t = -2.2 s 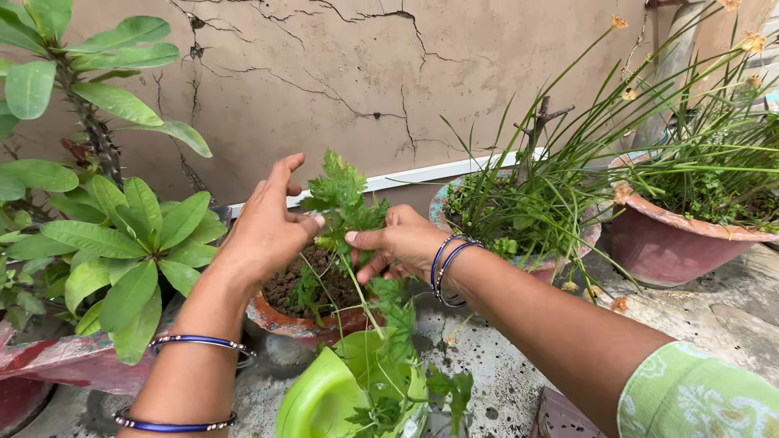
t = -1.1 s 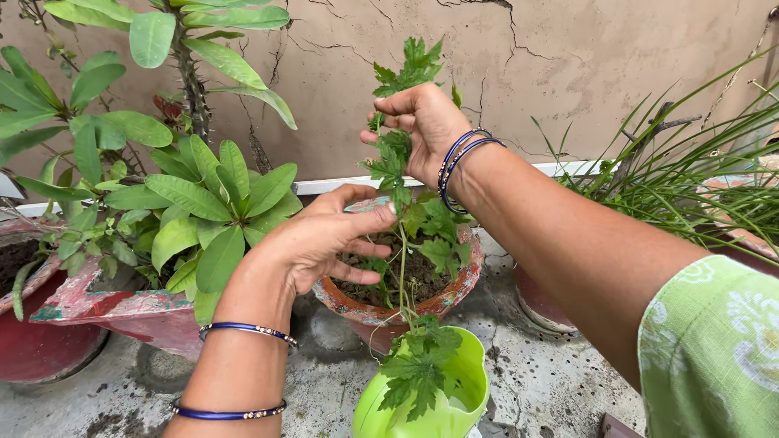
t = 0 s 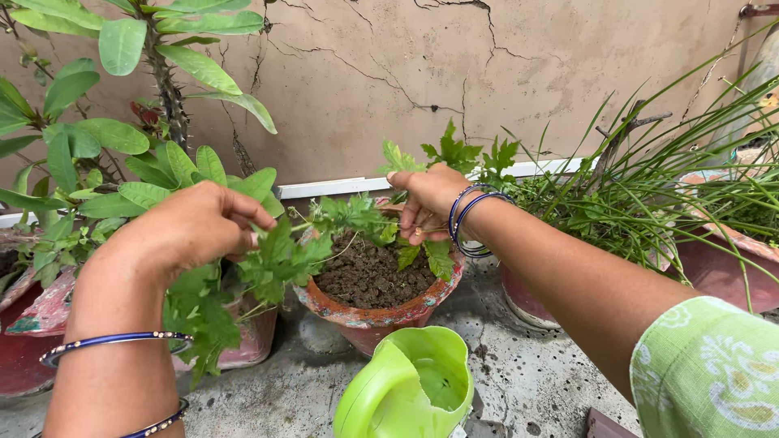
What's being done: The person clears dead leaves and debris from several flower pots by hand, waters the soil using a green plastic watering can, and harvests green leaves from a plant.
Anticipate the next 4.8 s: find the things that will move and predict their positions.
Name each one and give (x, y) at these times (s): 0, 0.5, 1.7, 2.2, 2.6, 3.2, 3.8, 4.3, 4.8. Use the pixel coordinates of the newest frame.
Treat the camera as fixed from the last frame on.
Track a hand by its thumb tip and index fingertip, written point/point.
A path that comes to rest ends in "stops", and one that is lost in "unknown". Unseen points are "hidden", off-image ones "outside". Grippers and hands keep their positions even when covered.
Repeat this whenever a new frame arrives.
leafy vine with lobed leaves: (359, 219) (432, 249) (439, 264) (438, 265) (436, 267) (440, 263) (421, 255) stops
bunch of yellowing lobed leaves: (420, 253) (420, 253) (373, 232) (380, 241) (388, 247) (400, 257) (505, 294) (590, 407) outside
left hand: (258, 246)/(273, 229) (306, 309)/(321, 298) (420, 236)/(410, 231) (371, 229)/(370, 222) (391, 229)/(397, 218) (406, 228)/(396, 219) (517, 257)/(503, 238) (600, 372)/(571, 357) outside
right hand: (391, 178)/(403, 218) (398, 213)/(415, 216) (440, 229)/(424, 227) (432, 229)/(420, 227) (425, 235)/(415, 228) (428, 230)/(420, 226) (521, 280)/(518, 279) (659, 411)/(616, 390) outside

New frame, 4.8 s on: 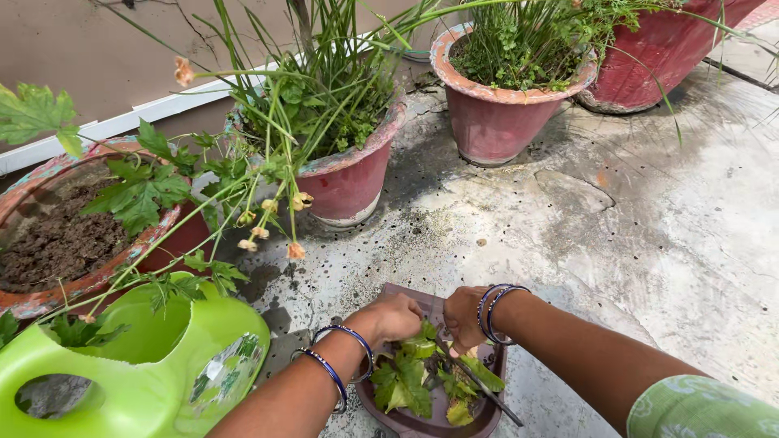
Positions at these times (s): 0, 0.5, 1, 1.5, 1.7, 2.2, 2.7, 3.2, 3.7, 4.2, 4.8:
bunch of yellowing lobed leaves: (408, 371) (386, 307) stops
bunch of thin wilted flower stalks: (274, 170) (274, 170) (274, 170) (274, 170) (274, 170) (371, 135) (414, 158) (395, 128) (346, 122) (316, 104) (255, 119)
left hand: (418, 328)/(418, 319) (373, 332)/(357, 295) (355, 283)/(361, 270) (374, 199)/(373, 195) (375, 178)/(372, 182) (367, 150)/(358, 135) (390, 135)/(391, 108) (385, 145)/(379, 141) (393, 154)/(399, 142) (374, 157)/(371, 137) (334, 146)/(324, 121)
right hand: (460, 348)/(465, 334) (491, 388)/(488, 373) (463, 337)/(455, 323) (420, 203)/(424, 202) (395, 168)/(406, 163) (388, 114)/(374, 104) (375, 104)/(366, 111) (370, 111)/(358, 115) (377, 133)/(370, 145) (356, 110)/(365, 163) (342, 119)/(339, 152)

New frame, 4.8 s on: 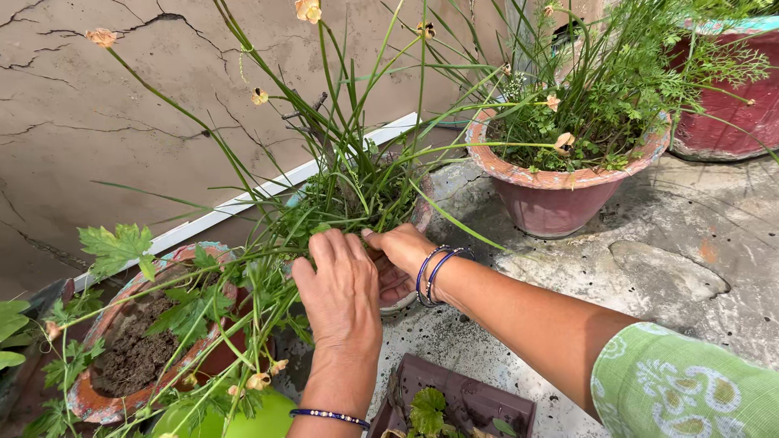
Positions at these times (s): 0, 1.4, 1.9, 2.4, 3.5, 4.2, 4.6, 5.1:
bunch of thin wilted flower stalks: (262, 274) (302, 316) (289, 318) (288, 355) (342, 379) (366, 368) (355, 368) (372, 367)
left hand: (350, 270)/(340, 246) (385, 278)/(376, 270) (355, 279)/(349, 268) (351, 286)/(335, 293) (403, 357)/(410, 341) (484, 407)/(483, 400) (402, 422)/(434, 391) (300, 368)/(309, 360)
right hand: (365, 232)/(364, 263) (377, 247)/(378, 254) (373, 223)/(373, 256) (353, 248)/(348, 279) (360, 290)/(372, 312) (387, 375)/(399, 374) (390, 363)/(394, 367) (410, 361)/(419, 363)

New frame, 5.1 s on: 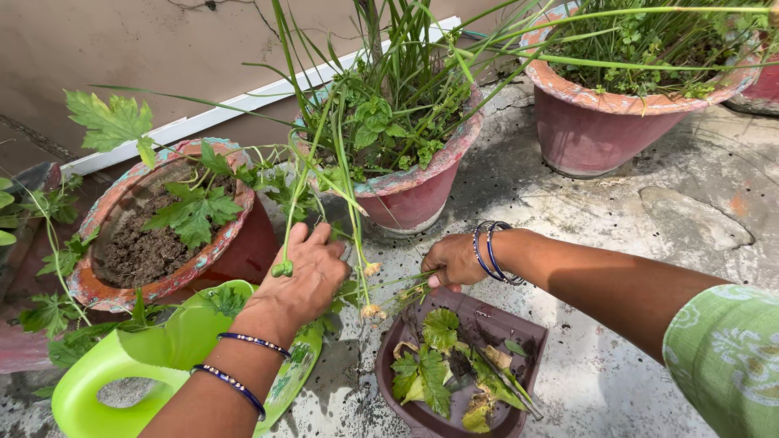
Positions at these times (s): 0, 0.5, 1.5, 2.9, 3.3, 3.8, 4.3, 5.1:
bunch of thin wilted flower stalks: (402, 286) (422, 289) (419, 289) (471, 346) (471, 347) (471, 347) hidden hidden
left hand: (321, 282)/(329, 275) (296, 284)/(297, 286) (322, 315)/(327, 320) (417, 354)/(422, 337) (397, 311)/(396, 293) (323, 221)/(333, 212) (309, 152)/(314, 152) (323, 175)/(328, 182)
right hand: (430, 287)/(436, 290) (465, 291)/(481, 293) (461, 278)/(470, 286) (478, 338)/(459, 335) (446, 284)/(431, 275) (395, 183)/(391, 190) (368, 155)/(371, 162) (340, 124)/(372, 129)

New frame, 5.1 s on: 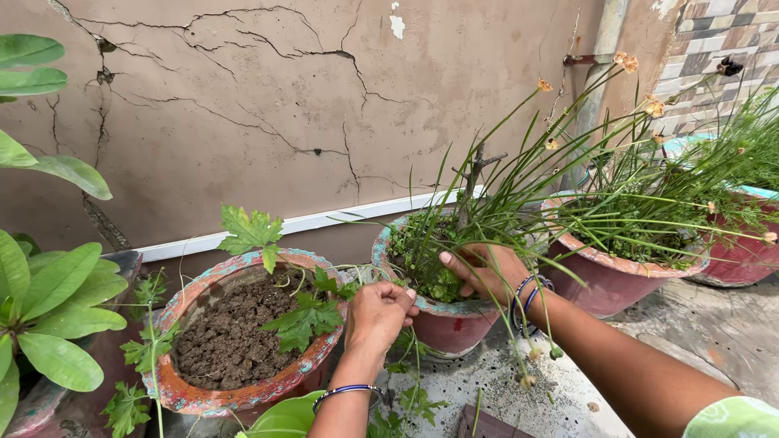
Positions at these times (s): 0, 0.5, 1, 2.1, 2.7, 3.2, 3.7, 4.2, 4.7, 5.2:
left hand: (412, 293)/(412, 300) (425, 270)/(410, 268) (408, 260)/(393, 254) (394, 258)/(399, 246) (412, 268)/(411, 256) (434, 261)/(412, 250) (416, 257)/(407, 242) (408, 268)/(406, 258) (398, 241)/(392, 247) (393, 249)/(391, 240)
right hand: (444, 256)/(455, 261) (446, 235)/(444, 240) (455, 228)/(450, 254) (430, 232)/(432, 261) (417, 241)/(415, 270) (403, 233)/(411, 250) (415, 242)/(410, 242) (431, 237)/(424, 233) (435, 226)/(434, 231) (449, 241)/(433, 232)

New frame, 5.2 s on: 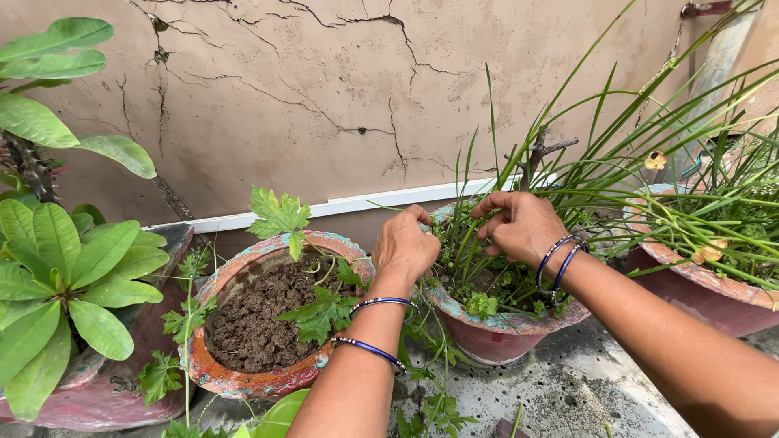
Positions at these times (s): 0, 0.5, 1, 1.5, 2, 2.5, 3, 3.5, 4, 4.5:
small green weed sprig: (481, 304) (481, 304) (481, 304) (481, 304) (481, 304) (481, 304) (481, 304) (551, 300) (566, 314) (570, 351)
left hand: (428, 234)/(429, 223) (411, 244)/(418, 228) (447, 233)/(446, 211) (436, 227)/(432, 225) (466, 268)/(460, 265) (488, 285)/(477, 268) (475, 275)/(470, 258) (480, 260)/(479, 251) (439, 251)/(433, 235) (457, 267)/(462, 249)
right hand: (493, 230)/(476, 218) (458, 217)/(474, 216) (473, 214)/(474, 214) (478, 224)/(479, 219) (481, 251)/(482, 253) (495, 243)/(495, 241) (482, 280)/(486, 258) (484, 257)/(488, 255) (500, 282)/(490, 272) (496, 313)/(488, 290)

